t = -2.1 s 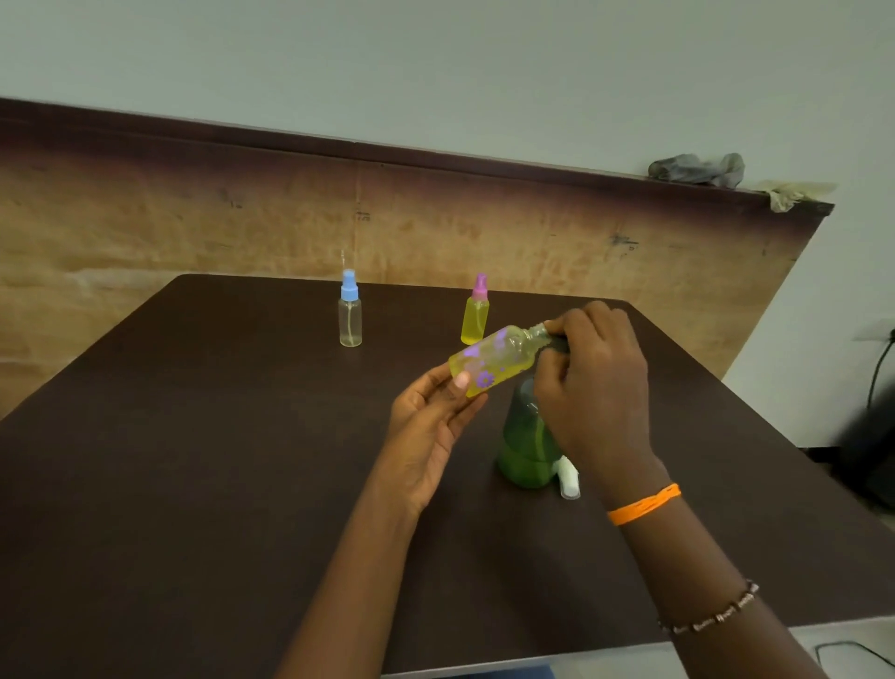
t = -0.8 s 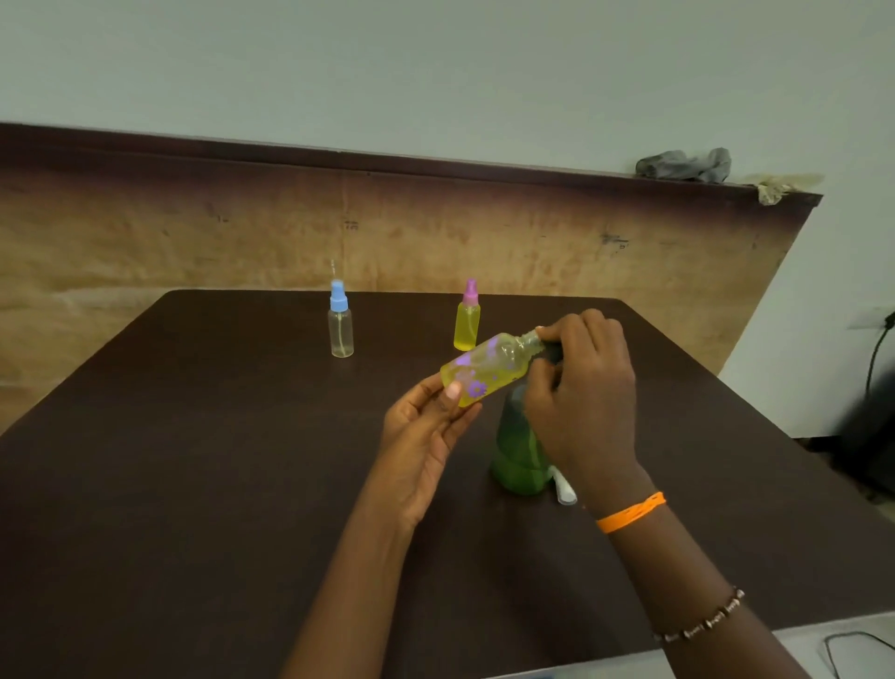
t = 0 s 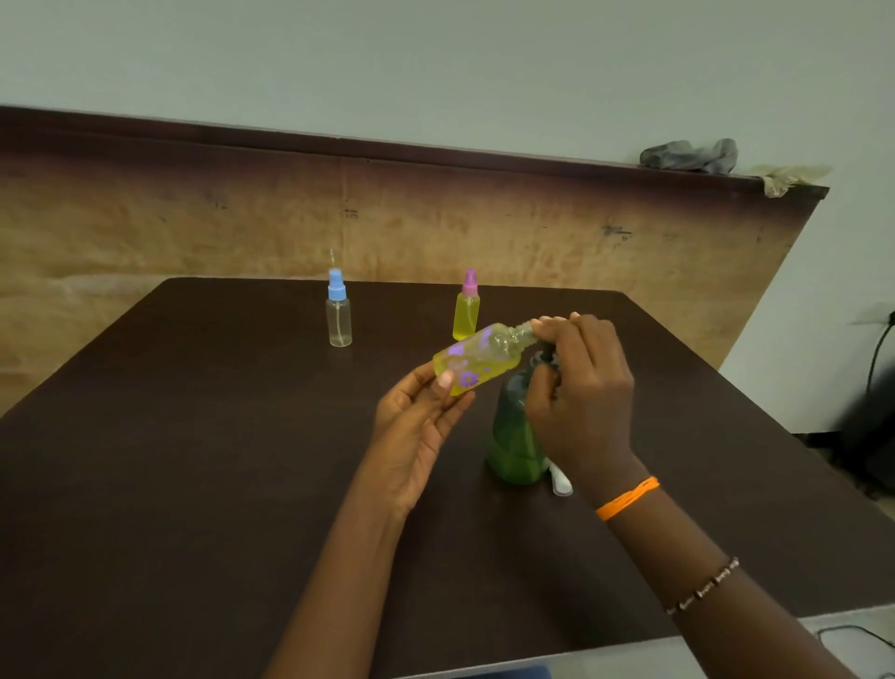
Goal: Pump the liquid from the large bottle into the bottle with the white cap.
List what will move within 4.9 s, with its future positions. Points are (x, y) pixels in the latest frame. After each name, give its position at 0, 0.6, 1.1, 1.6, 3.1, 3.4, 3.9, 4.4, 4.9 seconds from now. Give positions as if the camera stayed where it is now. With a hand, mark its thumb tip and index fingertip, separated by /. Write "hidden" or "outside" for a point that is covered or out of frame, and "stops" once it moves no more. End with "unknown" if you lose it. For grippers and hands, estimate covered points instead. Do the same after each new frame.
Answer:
right hand: (562, 355)/(540, 332) (556, 342)/(540, 335) (554, 324)/(543, 332) (551, 329)/(543, 335) (563, 333)/(543, 328) (564, 354)/(541, 332) (567, 341)/(543, 334) (563, 341)/(546, 333) (560, 345)/(543, 330)

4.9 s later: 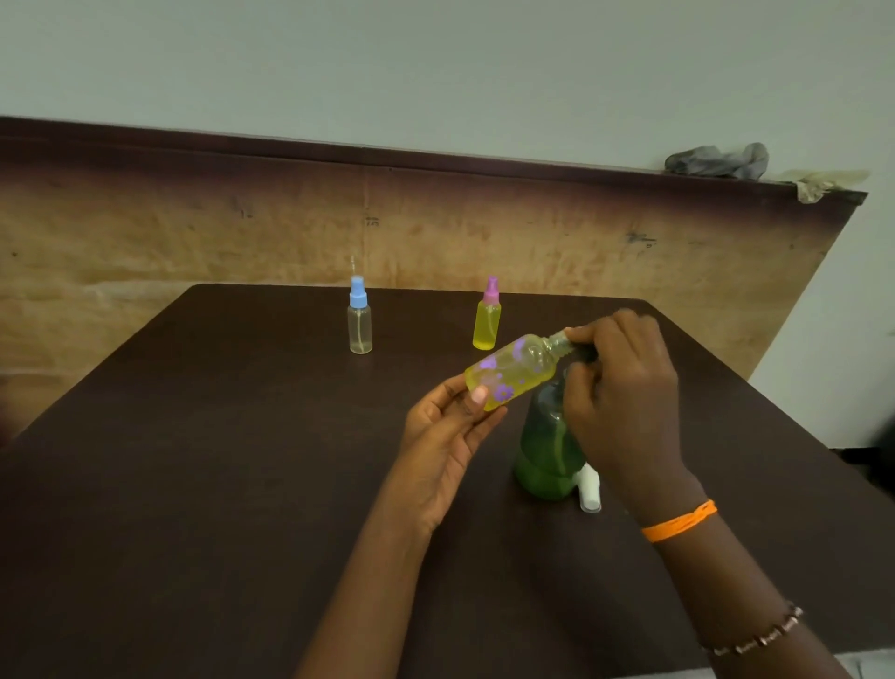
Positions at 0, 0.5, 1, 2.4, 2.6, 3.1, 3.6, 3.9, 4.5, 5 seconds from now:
right hand: (589, 356)/(571, 340) (590, 346)/(575, 343) (587, 348)/(574, 341) (600, 348)/(577, 338) (597, 371)/(573, 341) (599, 371)/(573, 346) (606, 381)/(576, 344) (596, 341)/(576, 340) (586, 382)/(574, 336) (602, 374)/(577, 344)

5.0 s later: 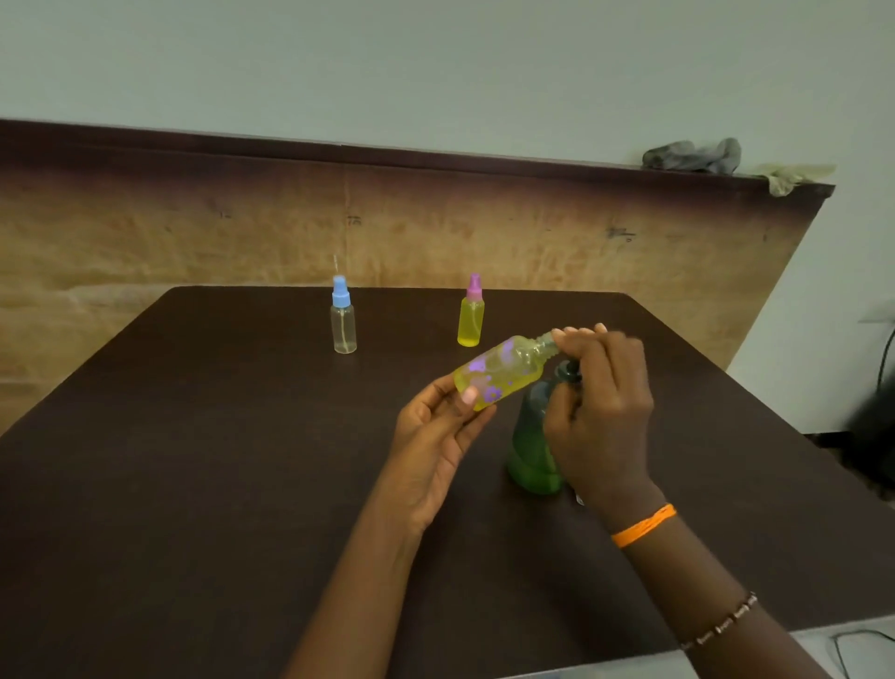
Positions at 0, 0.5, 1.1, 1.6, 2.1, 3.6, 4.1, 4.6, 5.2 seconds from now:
right hand: (583, 366)/(559, 338) (566, 361)/(549, 331) (583, 360)/(556, 330) (582, 362)/(560, 335) (589, 344)/(560, 335) (577, 344)/(560, 336) (582, 344)/(559, 333) (569, 359)/(554, 330) (588, 374)/(563, 337)

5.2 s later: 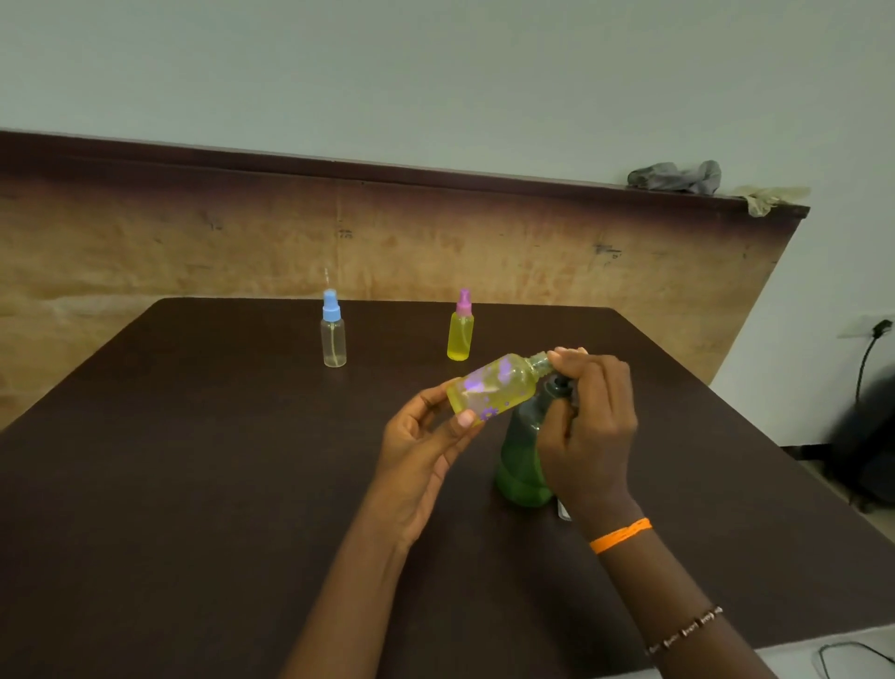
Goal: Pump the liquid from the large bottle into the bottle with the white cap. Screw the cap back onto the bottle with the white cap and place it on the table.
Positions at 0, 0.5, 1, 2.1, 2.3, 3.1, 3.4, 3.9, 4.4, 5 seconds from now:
left hand: (475, 408)/(463, 384) (464, 410)/(460, 380) (464, 410)/(466, 388) (472, 414)/(478, 392) (475, 414)/(479, 390) (477, 416)/(485, 395) (477, 418)/(486, 398) (476, 421)/(488, 403) (479, 425)/(491, 406) (476, 421)/(487, 398)
right hand: (575, 391)/(551, 354) (576, 388)/(547, 352) (581, 375)/(551, 359) (582, 379)/(552, 359) (580, 363)/(555, 355) (586, 369)/(557, 360) (588, 372)/(556, 366) (584, 363)/(555, 371) (582, 359)/(557, 370) (577, 376)/(548, 345)

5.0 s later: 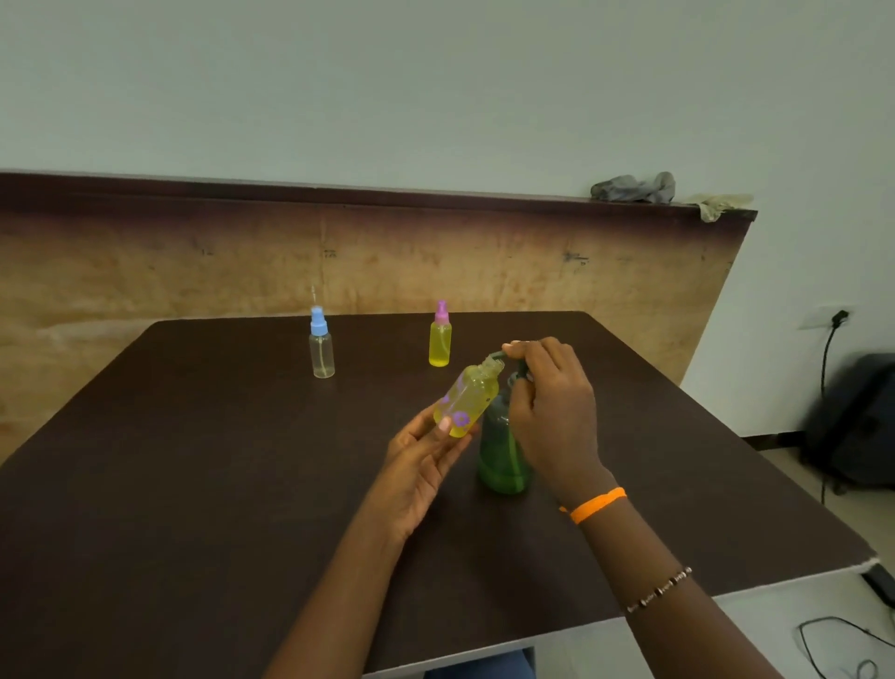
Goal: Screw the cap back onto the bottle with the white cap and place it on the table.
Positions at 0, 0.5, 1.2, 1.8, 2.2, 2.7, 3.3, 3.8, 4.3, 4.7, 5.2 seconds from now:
small clear bottle with purple spots: (467, 398) (448, 385) (450, 384) (439, 381) (429, 379) (441, 383) (435, 380) (427, 384) (422, 378) stops
white spray cap with dip tube: (537, 479) (537, 479) (589, 484) (566, 326) (509, 305) (428, 296) (369, 307) (359, 330) (355, 315) (356, 325) (345, 317)
left hand: (449, 418)/(460, 398) (432, 411)/(454, 397) (442, 417)/(458, 397) (431, 402)/(447, 395) (423, 399)/(436, 395) (435, 400)/(449, 397) (423, 410)/(451, 399) (422, 412)/(434, 389) (414, 409)/(432, 388) (413, 408)/(432, 387) (404, 392)/(432, 389)
right hand: (532, 374)/(508, 349) (555, 466)/(553, 446) (574, 479)/(579, 461) (575, 322)/(563, 306) (546, 311)/(532, 302) (489, 335)/(480, 310) (464, 333)/(435, 322) (442, 351)/(432, 343) (455, 340)/(425, 314) (416, 328)/(440, 327) (421, 334)/(420, 321)

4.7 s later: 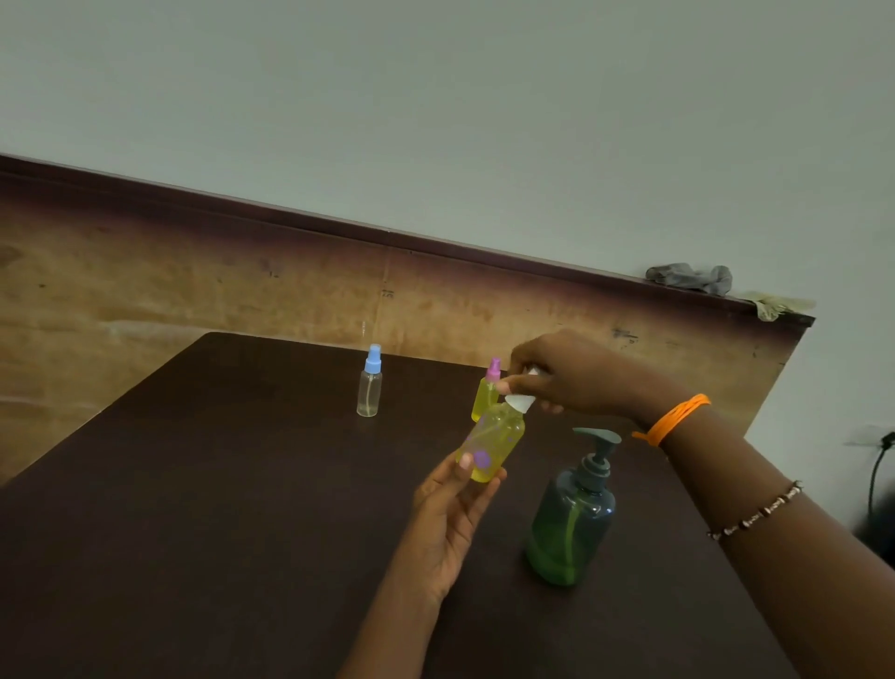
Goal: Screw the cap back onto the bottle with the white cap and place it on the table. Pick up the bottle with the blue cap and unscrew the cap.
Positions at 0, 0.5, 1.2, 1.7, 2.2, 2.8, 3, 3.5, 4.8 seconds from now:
small clear bottle with purple spots: (494, 441) (492, 440) (490, 437) (485, 435) (463, 431) (424, 380) (426, 388) (428, 398) hidden
white spray cap with dip tube: (524, 393) (521, 380) (516, 379) (493, 366) (480, 371) (444, 336) (436, 350) (435, 365) hidden
small clear spray bottle with blue cap: (371, 381) (371, 381) (371, 381) (371, 381) (371, 381) (371, 381) (371, 381) (370, 380) (431, 392)
left hand: (486, 473)/(494, 450) (475, 453)/(495, 452) (504, 475)/(483, 441) (489, 473)/(487, 445) (493, 460)/(448, 447) (416, 418)/(408, 389) (373, 391)/(373, 376) (368, 399)/(366, 383) (442, 409)/(442, 397)
right hand: (492, 386)/(514, 389) (498, 394)/(497, 380) (497, 401)/(507, 392) (476, 384)/(474, 384) (461, 382)/(472, 395) (413, 385)/(430, 351) (415, 394)/(434, 365) (419, 405)/(438, 381) (413, 387)/(431, 378)

